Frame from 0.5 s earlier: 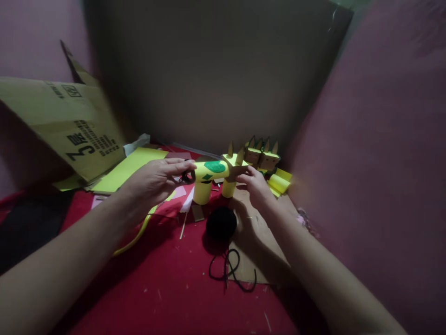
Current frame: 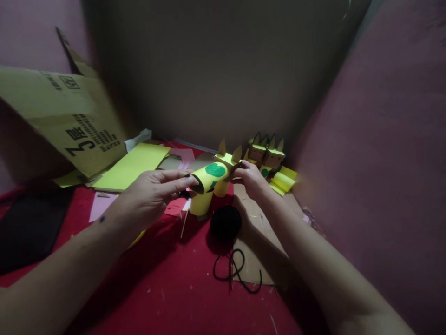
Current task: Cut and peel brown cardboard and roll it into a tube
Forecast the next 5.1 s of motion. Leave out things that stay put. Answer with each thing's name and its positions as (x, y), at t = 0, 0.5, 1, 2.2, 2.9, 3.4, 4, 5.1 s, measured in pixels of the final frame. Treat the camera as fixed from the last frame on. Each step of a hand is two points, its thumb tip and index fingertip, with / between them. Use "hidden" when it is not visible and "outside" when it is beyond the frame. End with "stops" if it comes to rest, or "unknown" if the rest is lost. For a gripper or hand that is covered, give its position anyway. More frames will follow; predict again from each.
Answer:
small black yarn tassel: (185, 193) (175, 196) (174, 194) (179, 202) stops
pink hot glue gun: (313, 242) (313, 242) (307, 236) (260, 181) (248, 183) (247, 184) (246, 185) (250, 189)
left hand: (200, 180)/(202, 179) (193, 182)/(196, 180) (190, 179)/(189, 181) (194, 186)/(196, 186) (194, 189)/(194, 191) stops
right hand: (233, 175)/(232, 168) (297, 213)/(297, 192) (320, 253)/(317, 234) (262, 202)/(254, 200) (246, 199)/(246, 210) unknown

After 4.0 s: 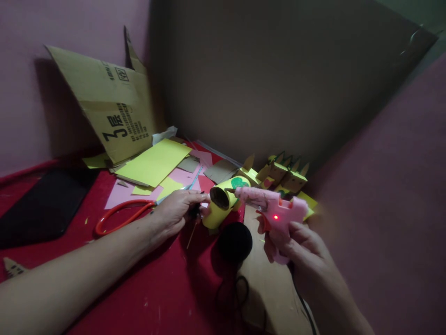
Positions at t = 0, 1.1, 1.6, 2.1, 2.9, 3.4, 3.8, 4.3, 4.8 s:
yellow cardboard animal figure with green patches: (229, 195) (230, 195) (233, 194) (233, 194) (239, 186) stops
small black yarn tassel: (194, 210) (194, 209) (189, 195) (196, 180) (221, 194) (221, 195) (222, 197) hidden hidden
pink hot glue gun: (277, 212) (281, 218) (307, 262) (330, 302) (329, 294) stops
left hand: (211, 197)/(210, 199) (212, 196)/(209, 198) (204, 179)/(204, 186) (206, 184)/(202, 181) (217, 189)/(226, 184) (217, 191)/(227, 184) (220, 193)/(226, 185) stops

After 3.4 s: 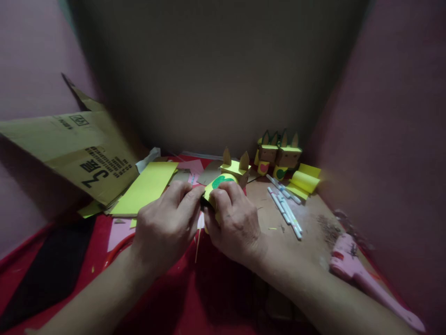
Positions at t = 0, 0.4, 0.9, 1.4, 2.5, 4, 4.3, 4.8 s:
yellow cardboard animal figure with green patches: (223, 184) (223, 183) (223, 183) (223, 183) (222, 185) (215, 191) (214, 190) (212, 195)
small black yarn tassel: (205, 202) (206, 203) hidden hidden (198, 207) stops
left hand: (197, 200)/(207, 189) (200, 202)/(207, 190) (199, 204)/(205, 192) (201, 203)/(205, 193) (185, 199)/(191, 186) (185, 197)/(188, 196) (190, 196)/(197, 197) (183, 195)/(193, 189)
right hand: (209, 205)/(208, 201) (209, 205)/(208, 204) (210, 203)/(210, 205) (210, 203)/(210, 204) (214, 201)/(206, 196) (216, 204)/(206, 198) (215, 205)/(204, 194) (226, 207)/(217, 198)

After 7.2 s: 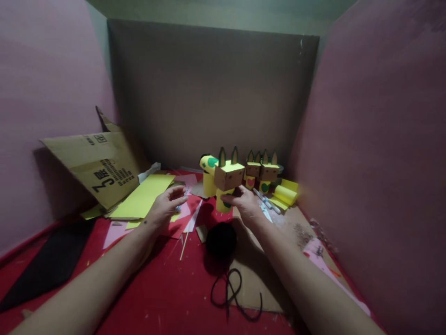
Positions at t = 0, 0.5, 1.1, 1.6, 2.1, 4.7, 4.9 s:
yellow cardboard animal figure with green patches: (222, 178) (243, 171) (243, 176) (243, 186) (247, 184) (236, 167) (239, 170)
left hand: (191, 197)/(186, 189) (191, 207)/(190, 202) (192, 209)/(191, 206) (192, 210)/(192, 208) (191, 204)/(193, 199) (231, 181)/(231, 177) unknown
right hand: (222, 197)/(224, 185) (237, 185)/(245, 178) (234, 188)/(241, 183) (236, 199)/(243, 193) (237, 200)/(241, 193) (230, 180)/(236, 175) (232, 183)/(237, 181)

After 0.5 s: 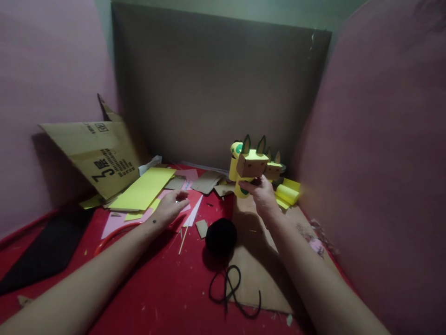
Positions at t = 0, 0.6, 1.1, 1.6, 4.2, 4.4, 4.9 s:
yellow cardboard animal figure with green patches: (247, 167) (246, 172) (245, 183) (250, 181) (238, 163) (241, 167) (241, 167)
left hand: (191, 201)/(190, 196) (192, 204)/(191, 201) (192, 204)/(192, 203) (191, 199)/(193, 194) (232, 178)/(232, 174) unknown
right hand: (240, 181)/(248, 174) (237, 184)/(243, 179) (238, 195)/(245, 190) (238, 196)/(242, 190) (231, 177)/(237, 172) (234, 180)/(238, 178) (240, 185)/(241, 179)

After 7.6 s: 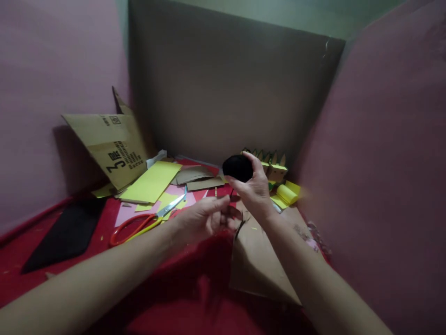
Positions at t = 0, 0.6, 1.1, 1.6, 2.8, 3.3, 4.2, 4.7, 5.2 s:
ball of black yarn: (238, 169) (234, 195) (198, 154) (175, 154) stops
left hand: (232, 198)/(239, 209) (221, 181)/(225, 189) (204, 148)/(203, 150) (187, 149)/(184, 147) (173, 190)/(172, 183) (186, 214)/(183, 218) (185, 206)/(183, 212) unknown
right hand: (230, 176)/(242, 154) (238, 188)/(237, 187) (226, 221)/(231, 200) (223, 230)/(216, 215) (216, 235)/(209, 236) stops

